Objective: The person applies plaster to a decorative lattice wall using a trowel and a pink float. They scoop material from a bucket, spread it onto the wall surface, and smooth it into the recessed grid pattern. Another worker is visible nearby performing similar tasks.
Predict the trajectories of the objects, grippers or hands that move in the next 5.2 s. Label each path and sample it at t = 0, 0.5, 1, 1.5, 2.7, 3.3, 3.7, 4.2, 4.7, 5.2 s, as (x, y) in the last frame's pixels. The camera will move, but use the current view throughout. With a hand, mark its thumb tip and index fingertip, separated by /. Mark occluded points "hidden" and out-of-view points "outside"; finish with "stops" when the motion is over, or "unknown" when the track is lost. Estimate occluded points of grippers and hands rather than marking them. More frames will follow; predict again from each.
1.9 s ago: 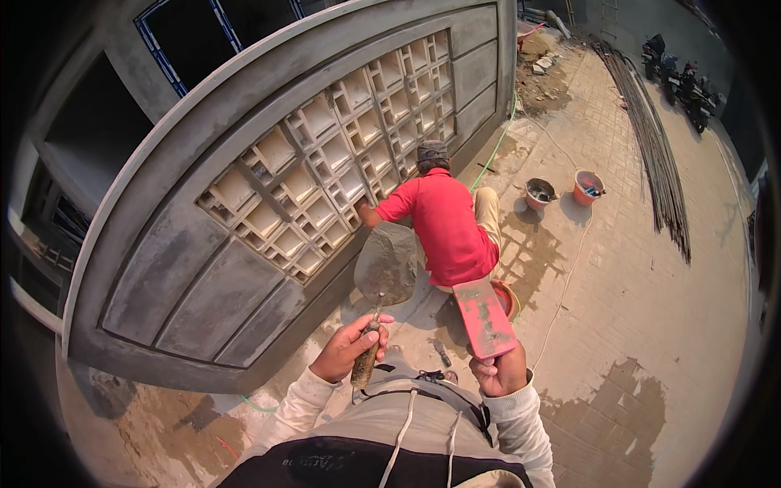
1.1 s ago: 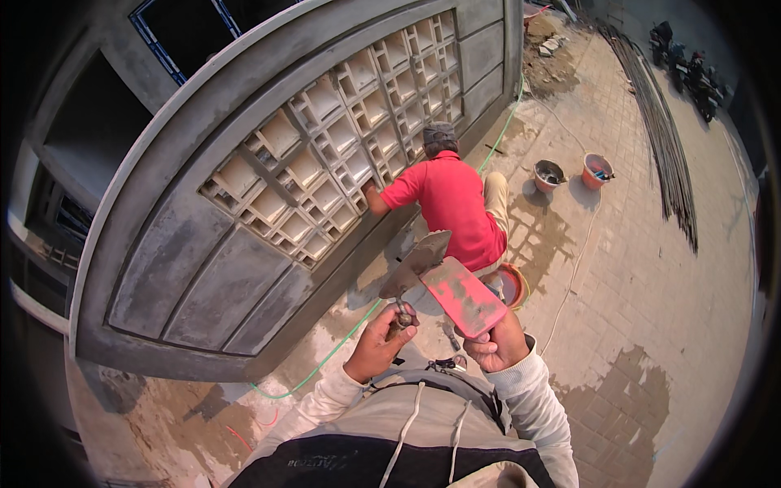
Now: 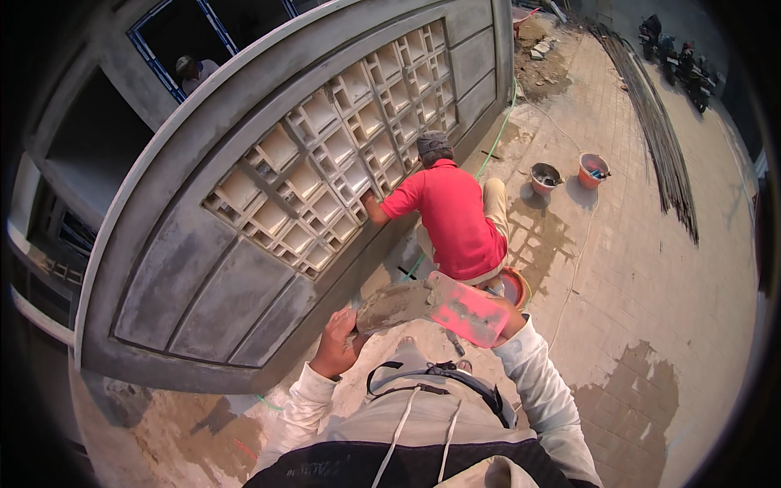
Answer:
metal trowel with wooden handle: (384, 311) (376, 301) (389, 293) (384, 295) (356, 303) (322, 285) (311, 288) (302, 277) (298, 277) (294, 274)
pink plastering float: (466, 310) (460, 319) (435, 306) (438, 312) (441, 298) (363, 157) (331, 111) (325, 102) (320, 101) (315, 97)
left hand: (370, 336)/(364, 316) (371, 333)/(365, 323) (392, 333)/(386, 324) (392, 334)/(386, 326) (360, 334)/(352, 326) (323, 309)/(322, 305) (310, 306)/(310, 304) (305, 293)/(304, 292) (300, 293)/(298, 293) (295, 291)/(293, 290)
right hand: (469, 298)/(447, 287) (470, 308)/(444, 298) (453, 307)/(437, 314) (455, 314)/(442, 316) (459, 295)/(432, 281) (371, 152)/(369, 145) (337, 103)/(334, 99) (330, 98)/(333, 92) (326, 98)/(328, 92) (319, 98)/(324, 97)

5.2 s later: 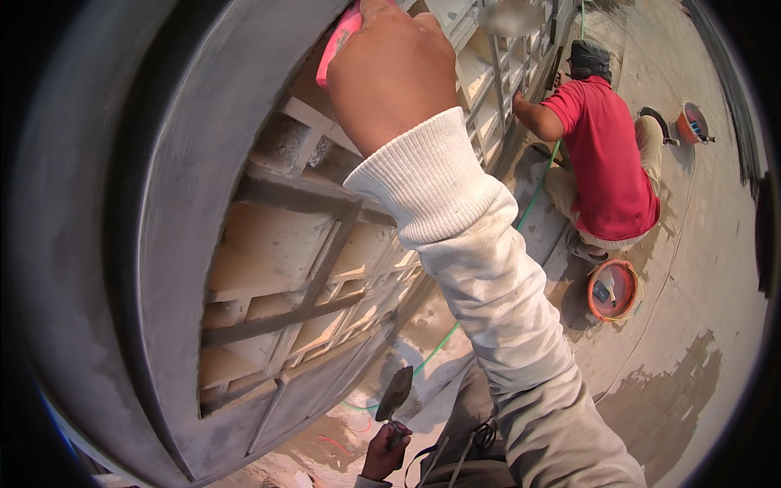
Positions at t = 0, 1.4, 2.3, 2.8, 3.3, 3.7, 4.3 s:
metal trowel with wooden handle: (394, 400) (395, 406) (411, 410) (410, 410) (401, 407) (396, 416) (388, 413)
pink plastering float: (338, 43) outside outside (432, 9) (450, 64) (446, 91) (417, 73)
left hand: (409, 438)/(404, 433) (412, 445)/(407, 439) (426, 449)/(426, 444) (427, 449)/(426, 445) (426, 446)/(420, 441) (424, 452)/(418, 446) (416, 450)/(410, 444)
right hand: (360, 45)/(373, 36) outside outside/(407, 7) outside/(412, 8) (459, 31)/(420, 42) (466, 83)/(438, 67) (442, 70)/(425, 47)

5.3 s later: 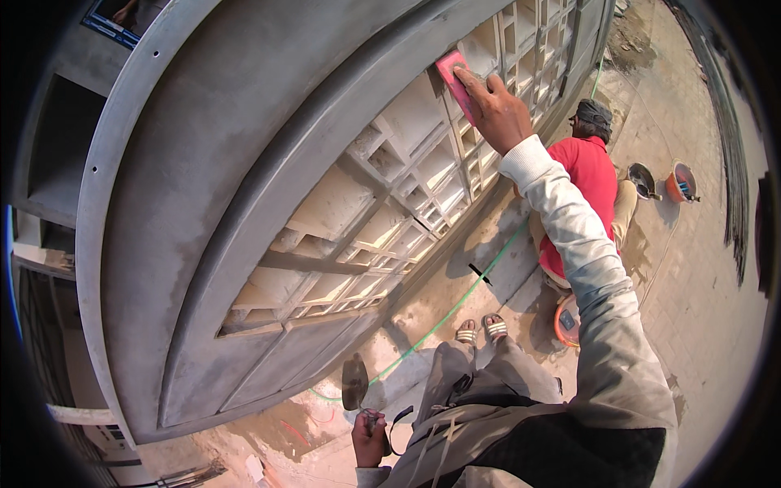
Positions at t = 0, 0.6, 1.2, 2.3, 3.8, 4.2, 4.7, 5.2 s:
metal trowel with wooden handle: (356, 390) (363, 386) (365, 384) (420, 386) (394, 379) (385, 337) (414, 311) (473, 252)
pink plastering float: (459, 84) (469, 125) (464, 126) (547, 279) (550, 309) (489, 362) (497, 327) (545, 250)
left hand: (382, 422)/(376, 416) (392, 417)/(385, 410) (392, 411)/(387, 406) (397, 419)/(422, 421) (375, 433)/(395, 416) (393, 392)/(392, 373) (426, 362)/(425, 347) (498, 304)/(490, 289)
right hand: (475, 103)/(458, 70) (480, 126)/(470, 107) (481, 123)/(468, 109) (533, 284)/(524, 258) (558, 308)/(549, 285) (507, 367)/(484, 363) (516, 319)/(498, 297) (563, 242)/(538, 242)

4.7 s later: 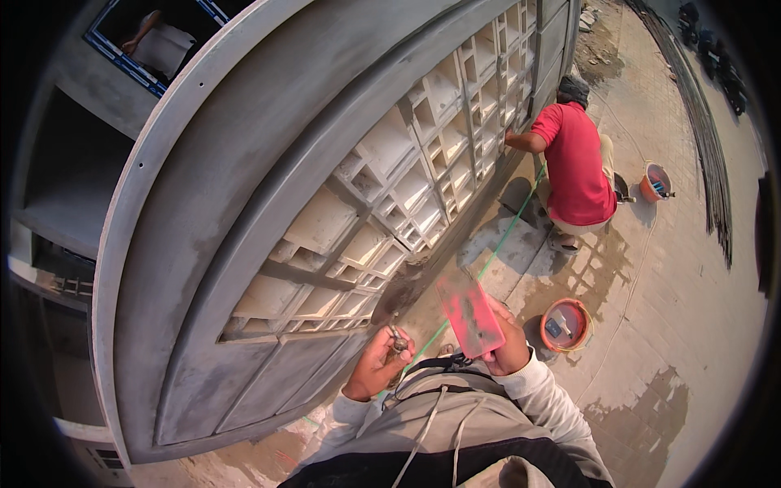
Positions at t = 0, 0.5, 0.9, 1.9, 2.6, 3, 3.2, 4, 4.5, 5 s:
metal trowel with wooden handle: (397, 307) (443, 252) (434, 258) (416, 277) (373, 322) (376, 332) stops
pink plastering float: (471, 316) (505, 243) (497, 239) (528, 247) (446, 126) (443, 113) (437, 111) (443, 133) (430, 141) (444, 138)
left hand: (411, 352)/(409, 339) (469, 295)/(461, 283) (456, 297)/(448, 289) (424, 316)/(414, 306) (399, 349)/(387, 348) (405, 360)/(392, 361) stops
right hand: (487, 306)/(469, 290) (521, 235)/(498, 237) (511, 227)/(487, 226) (538, 245)/(515, 222) (464, 133)/(452, 117) (460, 124)/(442, 112) (459, 119)/(438, 110) (454, 135)/(439, 115) (441, 144)/(423, 127) (459, 145)/(446, 128)

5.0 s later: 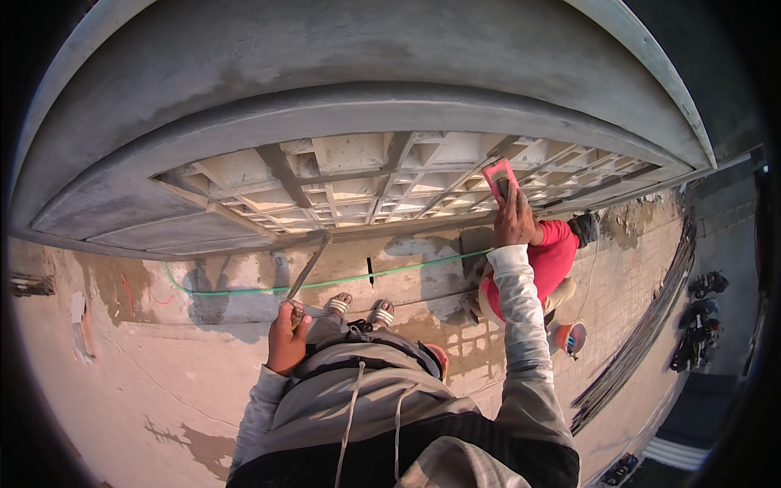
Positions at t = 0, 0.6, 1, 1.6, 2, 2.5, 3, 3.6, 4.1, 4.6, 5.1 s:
metal trowel with wooden handle: (304, 274) (302, 281) (295, 278) (284, 277) (289, 272) (320, 262) (355, 268) (363, 279) (337, 245) (326, 276) (307, 292)
pink plastering float: (502, 182) (517, 165) (488, 208) (496, 176) (523, 166) (431, 284) (424, 292) (436, 321) (454, 311) (498, 198) (503, 168)
left hand: (308, 318)/(300, 310) (307, 325)/(298, 318) (302, 325)/(294, 322) (294, 322)/(287, 318) (297, 320)/(290, 314) (326, 314)/(322, 306) (349, 307)/(346, 298) (342, 309)/(335, 287) (326, 295)/(320, 284) (320, 319)/(314, 310) (308, 333)/(301, 326)
right hand: (505, 198)/(513, 179) (523, 184)/(521, 165) (500, 211)/(497, 202) (500, 180)/(492, 170) (528, 174)/(518, 164) (445, 289)/(429, 282) (440, 292)/(421, 274) (453, 315)/(430, 292) (466, 321)/(451, 294) (503, 212)/(511, 197) (511, 188)/(508, 172)

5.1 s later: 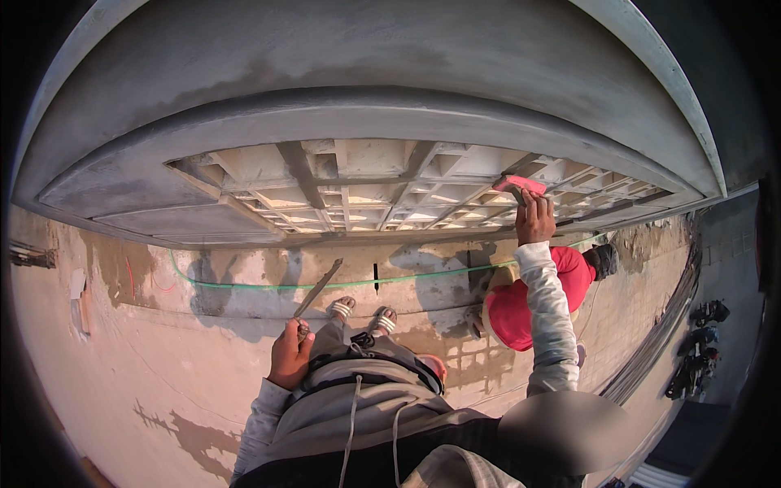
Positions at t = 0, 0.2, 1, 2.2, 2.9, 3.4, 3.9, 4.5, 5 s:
metal trowel with wooden handle: (314, 294) (312, 296) (309, 285) (305, 282) (302, 280) (297, 279) stops
pink plastering float: (520, 185) (526, 182) (499, 213) (526, 187) (515, 209) (523, 178) (505, 215) (495, 201) (493, 195)
left hand: (312, 336)/(305, 327) (311, 338)/(303, 331) (307, 328)/(300, 322) (306, 323)/(298, 316) (301, 324)/(294, 317) (298, 324)/(291, 318) (299, 327)/(292, 321) (292, 327)/(285, 322) (292, 325)/(288, 322)
right hand: (526, 205)/(524, 189) (531, 199)/(528, 183) (505, 221)/(500, 212) (533, 188)/(527, 180) (523, 209)/(513, 199) (528, 179)/(523, 174) (515, 213)/(507, 206) (499, 202)/(498, 197) (496, 194)/(498, 193)

